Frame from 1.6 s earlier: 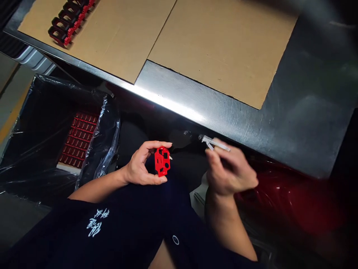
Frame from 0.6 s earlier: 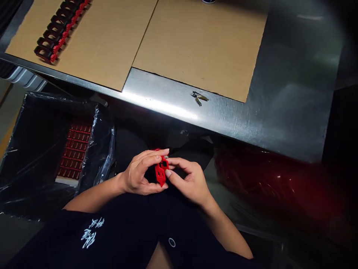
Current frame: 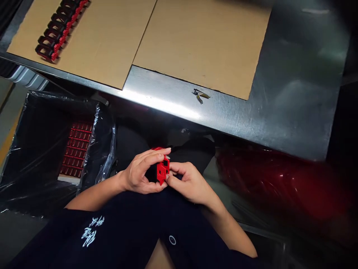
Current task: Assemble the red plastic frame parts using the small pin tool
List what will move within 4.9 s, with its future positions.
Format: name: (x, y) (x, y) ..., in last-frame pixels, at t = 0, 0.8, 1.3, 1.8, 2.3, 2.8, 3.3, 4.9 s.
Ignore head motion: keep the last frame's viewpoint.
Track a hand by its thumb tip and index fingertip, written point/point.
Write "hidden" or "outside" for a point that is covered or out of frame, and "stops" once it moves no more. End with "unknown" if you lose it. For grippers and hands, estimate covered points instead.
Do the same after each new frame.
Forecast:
red and black plastic frame: (163, 170) (160, 166) (160, 163) (159, 159) (159, 158) (159, 157) (158, 162) hidden
left hand: (166, 183)/(165, 155) (164, 188)/(160, 150) (163, 185)/(160, 147) (164, 180)/(158, 144) (162, 176)/(156, 143) (154, 167)/(155, 147) (154, 168)/(149, 167) unknown
right hand: (164, 177)/(164, 184) (169, 181)/(158, 170) (165, 177)/(157, 169) (164, 172)/(160, 163) (166, 169)/(162, 159) (171, 162)/(169, 153) (169, 154)/(163, 150) (142, 151)/(148, 149)

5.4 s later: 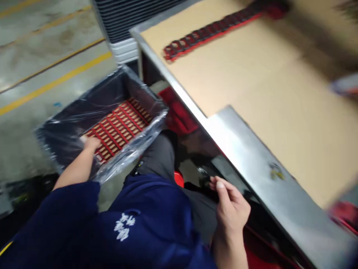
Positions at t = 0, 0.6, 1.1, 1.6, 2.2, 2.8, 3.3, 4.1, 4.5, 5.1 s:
red and black plastic frame: hidden outside (250, 204) (231, 215) (240, 222) (244, 227) (233, 217) (233, 223) (237, 228) (236, 217)
red and black plastic frame: hidden (351, 210) (240, 191) (216, 205) (205, 199) (218, 215) (217, 212) (209, 215) (211, 216) (209, 202)
right hand: (222, 182)/(218, 179) (339, 205)/outside (238, 197)/(278, 198) (216, 228)/(248, 199) (219, 220)/(263, 211) (222, 222)/(271, 218) (216, 221)/(252, 205) (235, 240)/(244, 234) (280, 259)/(239, 234) (243, 241)/(236, 237)

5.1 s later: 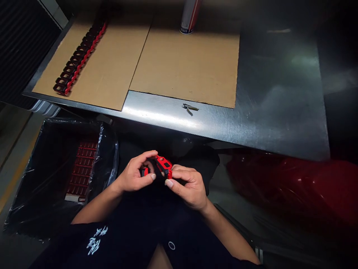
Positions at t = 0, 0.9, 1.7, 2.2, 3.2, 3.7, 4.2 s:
red and black plastic frame: (163, 167) (161, 168) (161, 170) (161, 173) (165, 173) (165, 171) (167, 168)
red and black plastic frame: (145, 171) (150, 177) (150, 178) (149, 179) (155, 182) (155, 178) (154, 177)
left hand: (155, 176)/(158, 153) (164, 186)/(159, 149) (164, 185)/(161, 152) (164, 191)/(161, 154) (165, 186)/(167, 157) (164, 181)/(168, 159) (163, 176)/(168, 159)
right hand: (165, 180)/(162, 181) (158, 179)/(154, 180) (162, 180)/(155, 182) (171, 185)/(161, 177) (169, 176)/(167, 170) (164, 179)/(167, 176) (171, 175)/(169, 167)

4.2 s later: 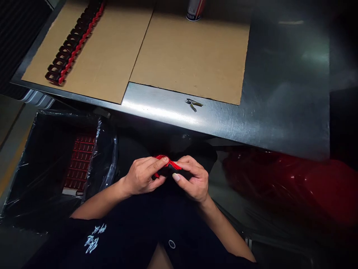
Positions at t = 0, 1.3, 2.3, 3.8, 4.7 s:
small metal clipper tool: (193, 104) (193, 104) (193, 104) (181, 183) (180, 187)
red and black plastic frame: (169, 166) (164, 169) (161, 163) (169, 176) (170, 178)
red and black plastic frame: (156, 175) (152, 178) (149, 169) (153, 178) (154, 180)
left hand: (165, 173)/(171, 157) (166, 185)/(166, 156) (165, 180)/(158, 150) (169, 192)/(170, 158) (169, 192)/(170, 160)
right hand: (173, 173)/(172, 165) (171, 166)/(168, 172) (160, 171)/(153, 172) (182, 191)/(181, 189) (177, 193)/(176, 194)

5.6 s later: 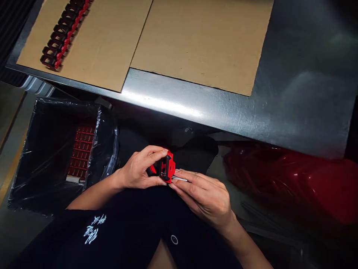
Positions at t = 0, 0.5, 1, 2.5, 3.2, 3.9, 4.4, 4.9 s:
small metal clipper tool: (179, 178) (177, 175) (212, 110) (209, 94) stops
red and black plastic frame: (168, 167) (167, 169) (155, 160) (161, 161) (162, 161) (159, 163) stops
red and black plastic frame: (153, 170) (154, 172) (144, 166) hidden (151, 167) (148, 167) (149, 170) (146, 170)
left hand: (167, 185)/(170, 151) (167, 182)/(171, 152) (163, 182)/(153, 147) (162, 166)/(159, 162) (164, 168)/(160, 157) (165, 176)/(157, 153) (166, 179)/(161, 158) (165, 185)/(158, 154)
right hand: (176, 184)/(170, 185) (176, 183)/(171, 183) (208, 115)/(212, 116) (162, 157)/(158, 161) (164, 158)/(158, 162) (162, 164)/(156, 163) (165, 164)/(159, 167) (169, 166)/(158, 165)

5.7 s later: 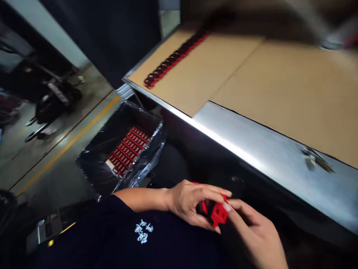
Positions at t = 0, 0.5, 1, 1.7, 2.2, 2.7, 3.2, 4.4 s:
red and black plastic frame: (220, 213) (217, 205) (197, 182) (201, 187) (206, 191) (206, 193) (212, 200) (215, 202)
red and black plastic frame: (204, 208) (201, 201) (186, 186) (189, 189) (191, 191) (191, 194) (195, 199) (196, 202)
left hand: (221, 239)/(225, 199) (219, 235)/(217, 188) (207, 217)/(194, 172) (205, 214)/(201, 166) (205, 215)/(207, 170) (205, 217)/(209, 174) (209, 219)/(218, 179) (209, 216)/(220, 184)

